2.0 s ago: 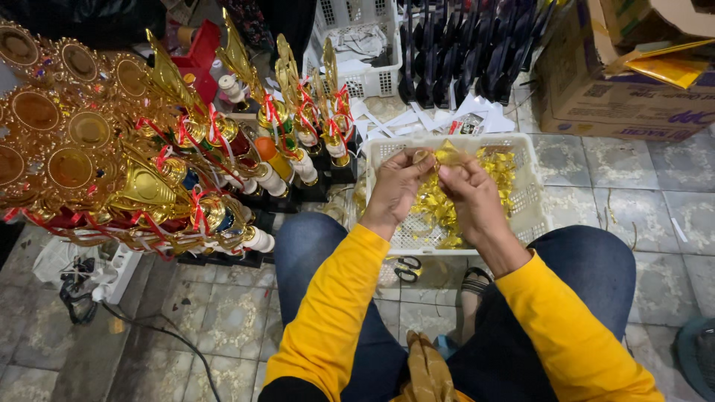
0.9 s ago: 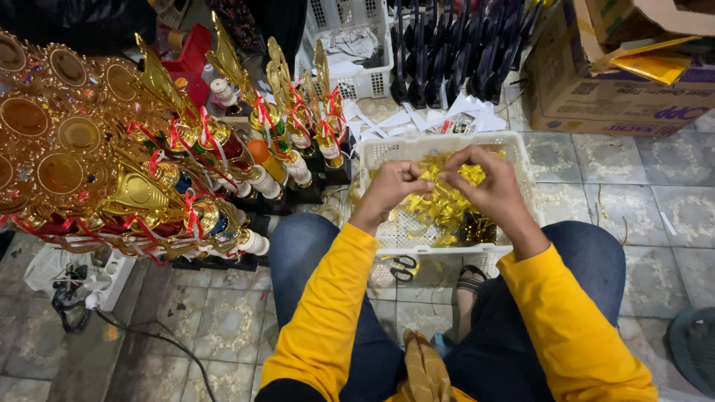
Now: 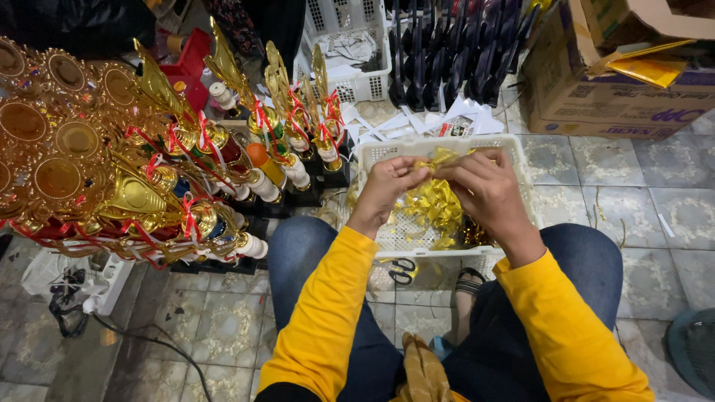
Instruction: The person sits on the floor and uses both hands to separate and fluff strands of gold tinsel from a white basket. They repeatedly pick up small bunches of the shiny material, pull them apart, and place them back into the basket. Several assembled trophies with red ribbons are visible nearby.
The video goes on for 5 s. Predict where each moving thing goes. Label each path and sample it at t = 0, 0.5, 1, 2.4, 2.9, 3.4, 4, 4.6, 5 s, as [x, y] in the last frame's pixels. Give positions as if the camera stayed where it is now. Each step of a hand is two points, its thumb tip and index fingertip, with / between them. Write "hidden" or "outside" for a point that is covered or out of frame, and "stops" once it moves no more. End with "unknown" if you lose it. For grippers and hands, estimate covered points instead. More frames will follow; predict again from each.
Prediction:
gold ribbon bow: [433, 164] [436, 158] [432, 169] [442, 175] [449, 167] [444, 182] [429, 185] hidden hidden
left hand: [430, 169]/[427, 157] [434, 162]/[434, 164] [428, 167]/[429, 172] [433, 181]/[436, 174] [441, 169]/[439, 165] [440, 174]/[443, 174] [430, 192]/[425, 175] [411, 171]/[405, 163] [410, 179]/[406, 169]
right hand: [446, 172]/[434, 175] [455, 165]/[453, 162] [441, 166]/[440, 170] [446, 183]/[447, 188] [455, 169]/[455, 164] [447, 187]/[440, 182] [434, 191]/[436, 190] [433, 239]/[424, 231] [425, 243]/[425, 243]

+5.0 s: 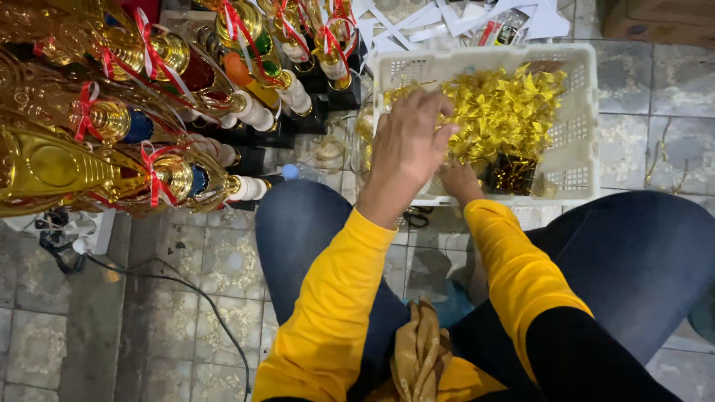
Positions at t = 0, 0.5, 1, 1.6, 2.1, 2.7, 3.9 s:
gold ribbon bow: hidden hidden hidden [488, 131] [518, 124] [517, 98] [522, 123]
left hand: [452, 131]/[448, 116] [463, 136]/[459, 125] [454, 134]/[453, 126] [473, 129]/[476, 138] [511, 157]/[506, 136] [520, 134]/[503, 101] [516, 146]/[511, 132]
right hand: [445, 178]/[443, 177] [452, 164]/[452, 165] [446, 182]/[445, 175] [504, 145]/[494, 124] [525, 140]/[530, 129] [511, 127]/[525, 96] [526, 149]/[549, 81]

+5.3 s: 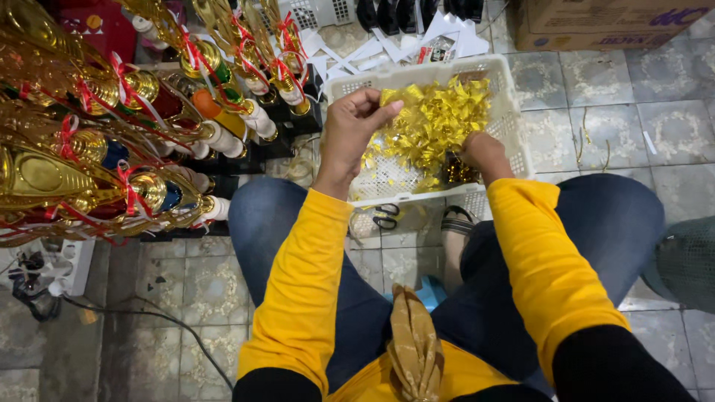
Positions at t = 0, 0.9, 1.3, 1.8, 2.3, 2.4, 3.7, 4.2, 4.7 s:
gold ribbon bow: [400, 103] [408, 104] [415, 107] [404, 100] [403, 105] [407, 106] [423, 93] [425, 102] [424, 103]
thin gold twist tie: hidden [472, 118] [439, 64] [417, 93] [410, 100] [414, 103] hidden hidden hidden
left hand: [400, 105]/[389, 107] [409, 108]/[401, 106] [416, 110]/[411, 107] [402, 99]/[402, 95] [397, 98]/[398, 92] [400, 100]/[402, 95] [407, 100]/[402, 86] [409, 103]/[410, 92] [406, 101]/[407, 91]
right hand: [465, 150]/[466, 148] [470, 120]/[476, 121] [454, 67]/[453, 66] [423, 107]/[425, 104] [417, 115]/[415, 105] [420, 114]/[423, 104] [414, 116]/[431, 95] [414, 121]/[427, 120] [415, 121]/[422, 108]

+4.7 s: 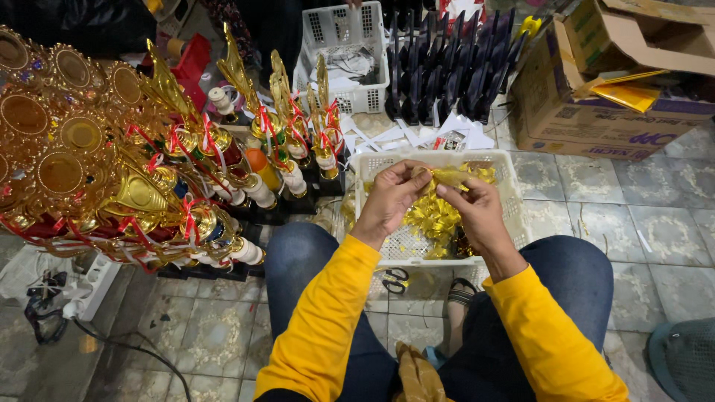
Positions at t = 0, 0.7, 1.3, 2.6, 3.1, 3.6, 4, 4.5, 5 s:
left hand: [430, 173]/[431, 166] [435, 177]/[437, 173] [435, 195]/[433, 187] [441, 187]/[442, 176] [438, 183]/[438, 172] [437, 169]/[437, 163] [438, 172]/[436, 165] [437, 177]/[439, 175] [446, 191]/[447, 185]
right hand: [437, 189]/[443, 179] [445, 183]/[449, 187] [440, 178]/[450, 167] [459, 187]/[451, 174] [449, 182]/[454, 155] [445, 175]/[447, 167] [443, 178]/[446, 156] [452, 176]/[450, 149] [452, 173]/[454, 180]

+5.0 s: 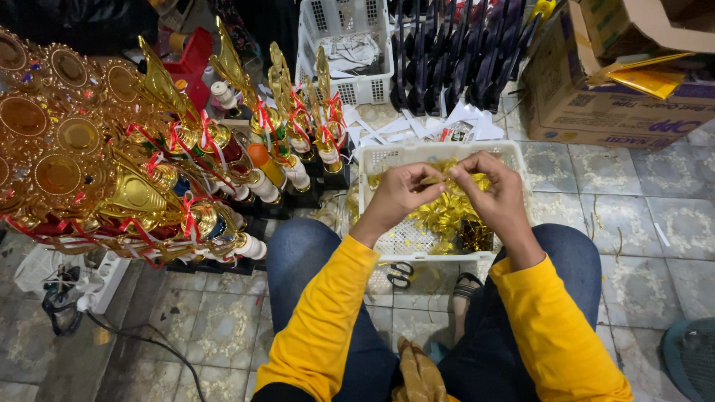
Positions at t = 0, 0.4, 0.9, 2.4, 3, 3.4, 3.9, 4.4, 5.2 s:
gold ribbon bow: [446, 175] [440, 169] [445, 163] [429, 166] [431, 164] [431, 167] [432, 167] [432, 170] [433, 186]
left hand: [446, 189]/[447, 182] [436, 172]/[434, 168] [440, 169]/[441, 160] [425, 170]/[422, 160] [425, 173]/[425, 174] [433, 177]/[429, 175] [426, 178]/[424, 166] [429, 180]/[427, 169] [424, 184]/[429, 178]
right hand: [452, 170]/[455, 177] [434, 182]/[449, 157] [440, 175]/[446, 167] [435, 190]/[435, 171] [439, 173]/[436, 174] [438, 171]/[438, 178] [440, 171]/[440, 174] [434, 176]/[438, 175] [436, 191]/[427, 187]

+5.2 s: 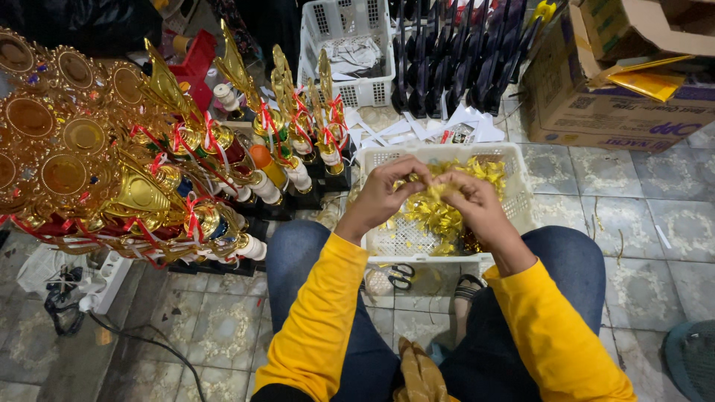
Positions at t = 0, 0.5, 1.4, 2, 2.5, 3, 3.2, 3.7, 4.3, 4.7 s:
gold ribbon bow: [436, 186] [431, 173] [436, 156] [441, 167] [437, 174] [438, 176] [429, 180] hidden hidden hidden
left hand: [427, 184]/[431, 178] [425, 181]/[424, 173] [435, 167]/[432, 158] [439, 177]/[433, 159] [437, 176]/[436, 161] [436, 179]/[433, 171] [434, 192]/[421, 173] [414, 184]/[401, 164] [403, 179]/[394, 166] [403, 176]/[395, 166]
right hand: [438, 191]/[429, 188] [435, 180]/[440, 180] [434, 174]/[439, 167] [444, 171]/[448, 170] [444, 175]/[443, 162] [433, 188]/[447, 158] [433, 194]/[440, 171] [411, 269]/[411, 252] [450, 242]/[445, 238] [451, 250]/[449, 253]

